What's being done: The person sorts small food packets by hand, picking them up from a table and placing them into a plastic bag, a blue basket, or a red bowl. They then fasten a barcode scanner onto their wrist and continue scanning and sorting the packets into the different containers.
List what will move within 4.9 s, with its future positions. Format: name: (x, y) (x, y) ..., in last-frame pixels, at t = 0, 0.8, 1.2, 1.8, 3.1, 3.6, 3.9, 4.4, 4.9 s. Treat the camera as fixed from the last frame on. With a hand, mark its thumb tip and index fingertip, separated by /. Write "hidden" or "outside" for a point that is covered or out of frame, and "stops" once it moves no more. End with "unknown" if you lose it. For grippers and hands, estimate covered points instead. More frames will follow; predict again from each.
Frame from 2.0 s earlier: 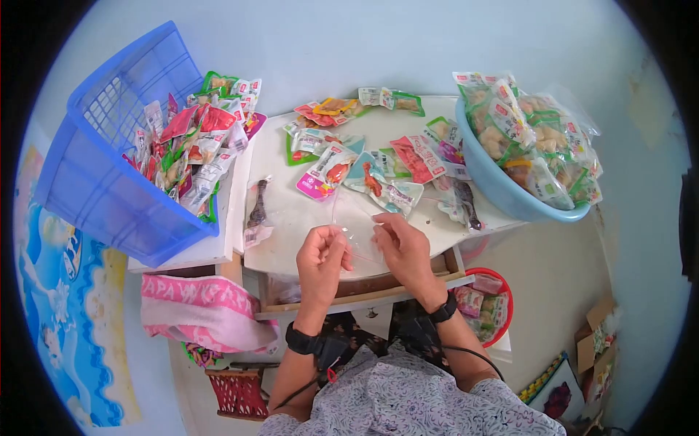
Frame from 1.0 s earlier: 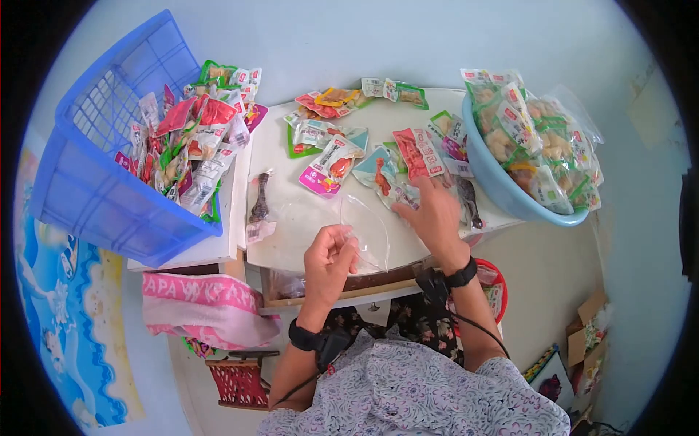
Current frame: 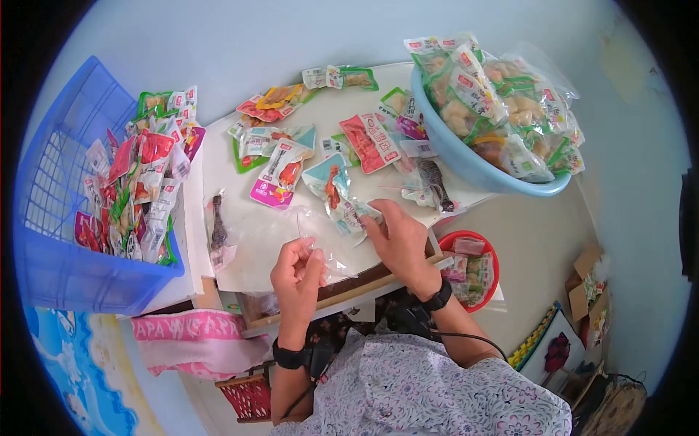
teal drumstick snack packet: (340, 196) (306, 216) stops
red and white snack packet: (369, 142) (368, 142) (299, 155) (300, 170) stops
green-edged packet of pale food: (347, 148) (347, 148) (333, 148) stops
clear packet of dark meat: (433, 182) (433, 182) (433, 182) (425, 169) (430, 160) stops
right hand: (365, 221)/(375, 207) (389, 169)/(392, 141) (341, 187)/(320, 171) (413, 206)/(395, 190) (374, 229)/(363, 224) stops

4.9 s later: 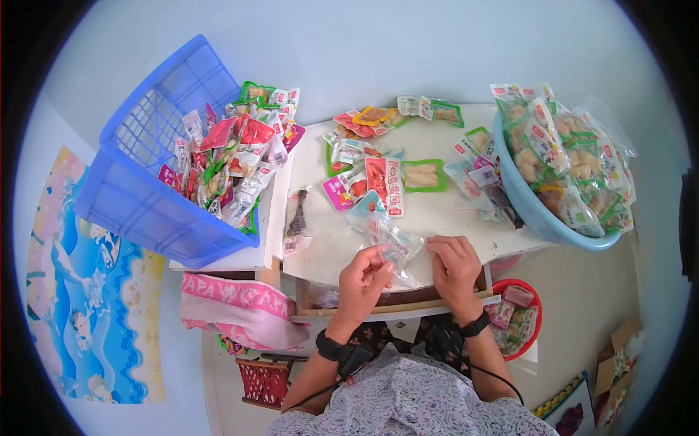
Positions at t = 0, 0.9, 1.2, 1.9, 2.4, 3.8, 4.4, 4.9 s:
clear zip bag with red seal: (366, 239) (370, 241) (371, 243) (365, 247) (347, 256) (382, 256) (393, 254) (376, 246)
teal drumstick snack packet: (382, 225) (382, 225) (382, 225) (382, 225) (382, 225) (461, 253) (376, 268) (353, 263)
left hand: (390, 266)/(388, 248) (393, 268)/(392, 255) (393, 268)/(390, 258) (391, 271)/(391, 267) (367, 272)/(366, 269) (409, 258)/(405, 242) (417, 250)/(418, 237) (392, 247)/(393, 232)
right hand: (440, 255)/(433, 247) (440, 255)/(436, 249) (442, 254)/(436, 248) (441, 254)/(435, 248) (441, 252)/(434, 245) (483, 270)/(496, 262) (418, 263)/(417, 257) (491, 228)/(493, 210)

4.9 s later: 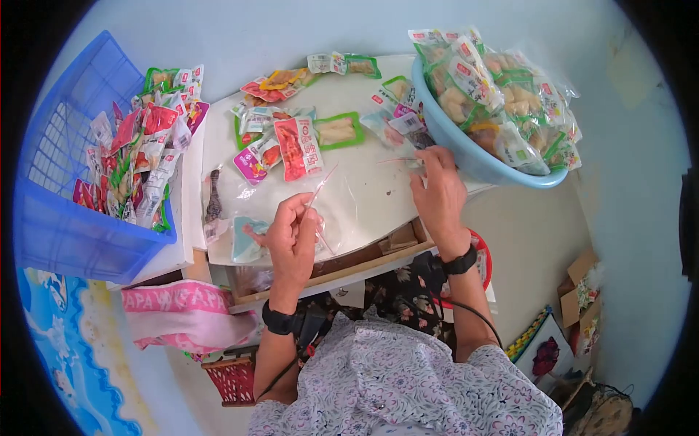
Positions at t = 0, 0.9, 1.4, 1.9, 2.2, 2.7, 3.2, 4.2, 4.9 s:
clear zip bag with red seal: (295, 215) (275, 220) (281, 219) (280, 217) (280, 217) (280, 219) (309, 214) (300, 215) (294, 218)
teal drumstick snack packet: (273, 238) (265, 242) (272, 243) (273, 245) (272, 244) (272, 245) (288, 238) (285, 230) (273, 235)
teal drumstick snack packet: (393, 138) (386, 172) (428, 187) (437, 221) (467, 236) (377, 199) (301, 192) (289, 199) (284, 200)
clear zip bag with red seal: (399, 133) (381, 162) (409, 178) (405, 189) (397, 170) stops
left hand: (312, 212)/(311, 196) (310, 215)/(304, 202) (315, 211)/(310, 199) (314, 210)/(310, 198) (316, 210)/(310, 198) (312, 209)/(310, 198) (369, 225)/(371, 216) (305, 220)/(290, 192) (304, 223)/(286, 193)
right hand: (421, 176)/(420, 157) (415, 210)/(411, 204) (457, 208)/(457, 201) (474, 231)/(472, 225) (528, 236)/(532, 230) (418, 236)/(419, 232) (338, 230)/(329, 202) (368, 170)/(358, 165) (339, 69)/(334, 60)

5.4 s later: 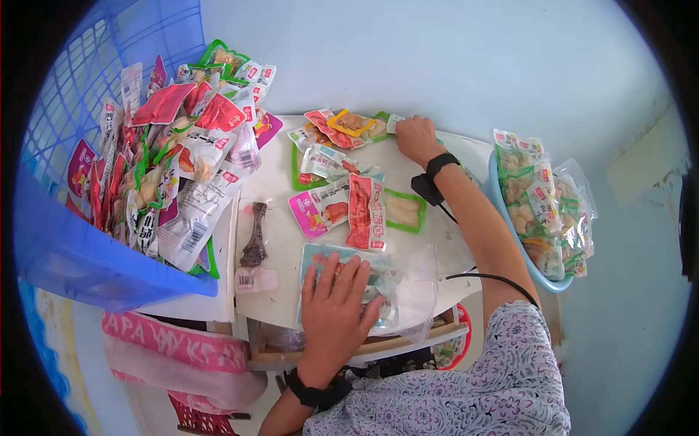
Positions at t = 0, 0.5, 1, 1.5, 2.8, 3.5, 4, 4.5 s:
clear zip bag with red seal: (366, 289) (365, 292) (365, 290) (374, 301) (380, 300) stops
teal drumstick snack packet: (347, 307) (347, 307) (349, 304) (354, 317) (357, 315) (362, 312) stops
teal drumstick snack packet: (349, 266) (350, 267) (356, 277) (365, 287) (365, 283) (361, 273) stops
teal drumstick snack packet: (396, 124) (409, 126) (511, 253) (492, 290) (373, 306) (364, 299) stops
teal drumstick snack packet: (343, 166) (343, 166) (343, 166) (343, 166) (343, 166) (343, 166) (343, 169) (400, 164)
left hand: (374, 301)/(364, 267) (376, 302)/(365, 273) (378, 304)/(365, 276) (444, 327)/(433, 308) (445, 329)/(444, 325) (332, 177)/(320, 150) (326, 182)/(335, 149) (400, 199)/(382, 173)
right hand: (404, 137)/(403, 136) (423, 134)/(421, 127) (548, 258)/(543, 241) (505, 311)/(505, 303) (407, 314)/(414, 305) (449, 336)/(452, 334) (443, 333)/(447, 331) (460, 332)/(457, 335)

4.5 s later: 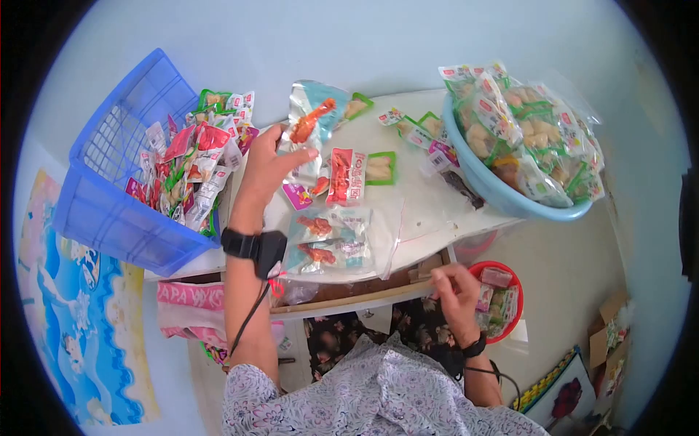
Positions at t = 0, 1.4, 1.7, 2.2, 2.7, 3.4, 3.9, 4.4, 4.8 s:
clear zip bag with red seal: (342, 240) (342, 245) (343, 243) (347, 246) (345, 245) (340, 245) (332, 238) (308, 234) (318, 215)
teal drumstick snack packet: (327, 256) (321, 259) (317, 260) (321, 255) (329, 256) (327, 258) (323, 254) (311, 250) (321, 237)
teal drumstick snack packet: (330, 226) (323, 227) (323, 227) (326, 225) (330, 227) (330, 231) (323, 230) (318, 238) (324, 224)
teal drumstick snack packet: (331, 246) (327, 249) (322, 249) (328, 244) (331, 243) (330, 246) (325, 241) (314, 244) (324, 230)
teal drumstick snack packet: (312, 129) (407, 248) (353, 248) (341, 257) (329, 259) (329, 264) (324, 260) (304, 251) (323, 238)
left hand: (315, 153)/(303, 140) (384, 263)/(382, 261) (391, 269)/(390, 265) (287, 252)/(267, 235) (308, 249)/(281, 233) (307, 259)/(276, 240) (304, 264)/(258, 239) (323, 258)/(279, 225) (315, 254)/(299, 235)
right hand: (436, 275)/(436, 279) (430, 259)/(421, 257) (380, 259)/(372, 255) (378, 245)/(381, 253) (378, 241)/(384, 238) (361, 236)/(391, 188) (356, 219)/(360, 223) (292, 222)/(279, 216) (323, 236)/(313, 146)

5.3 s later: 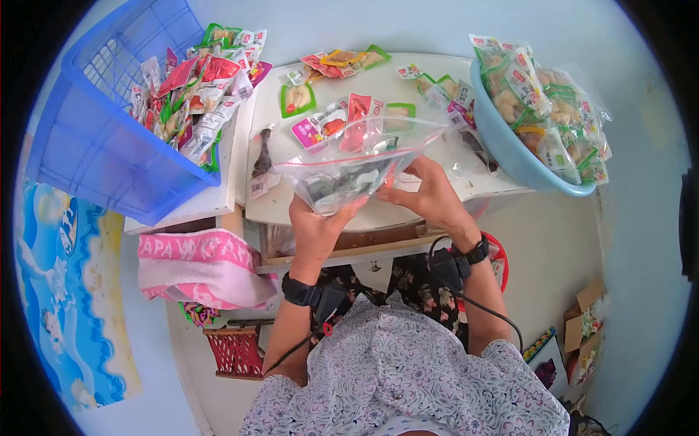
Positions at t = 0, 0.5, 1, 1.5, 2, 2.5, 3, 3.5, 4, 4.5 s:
clear zip bag with red seal: (352, 166) (359, 156) (360, 146) (364, 153) (360, 172) (356, 181) (351, 189) (542, 231) (515, 275) (501, 270)
teal drumstick snack packet: (344, 187) (360, 175) (362, 171) (366, 183) (365, 186) (356, 184) (351, 192) (541, 238) (513, 278) (500, 271)
teal drumstick snack packet: (347, 178) (364, 164) (368, 160) (371, 174) (371, 177) (358, 177) (351, 186) (546, 228) (517, 271) (502, 268)
teal drumstick snack packet: (347, 183) (364, 170) (367, 166) (371, 179) (370, 182) (358, 182) (351, 189) (544, 234) (515, 275) (501, 270)
teal drumstick snack packet: (358, 183) (375, 170) (382, 165) (387, 177) (387, 182) (366, 185) (353, 192) (544, 252) (512, 284) (499, 273)
left hand: (361, 200)/(340, 172) (351, 167)/(343, 149) (296, 135)/(302, 128) (304, 130)/(305, 120) (364, 183)/(365, 129) (355, 193)/(345, 140) (365, 211)/(343, 145) (377, 194)/(365, 156) (343, 192)/(335, 174) (343, 195)/(330, 183)
right hand: (380, 197)/(383, 154) (409, 132)/(391, 121) (421, 108)/(403, 102) (414, 113)/(412, 122) (402, 149)/(403, 146) (376, 187)/(372, 159) (389, 186)/(382, 171) (573, 248)/(578, 230) (525, 280)/(527, 281) (501, 279)/(503, 282)

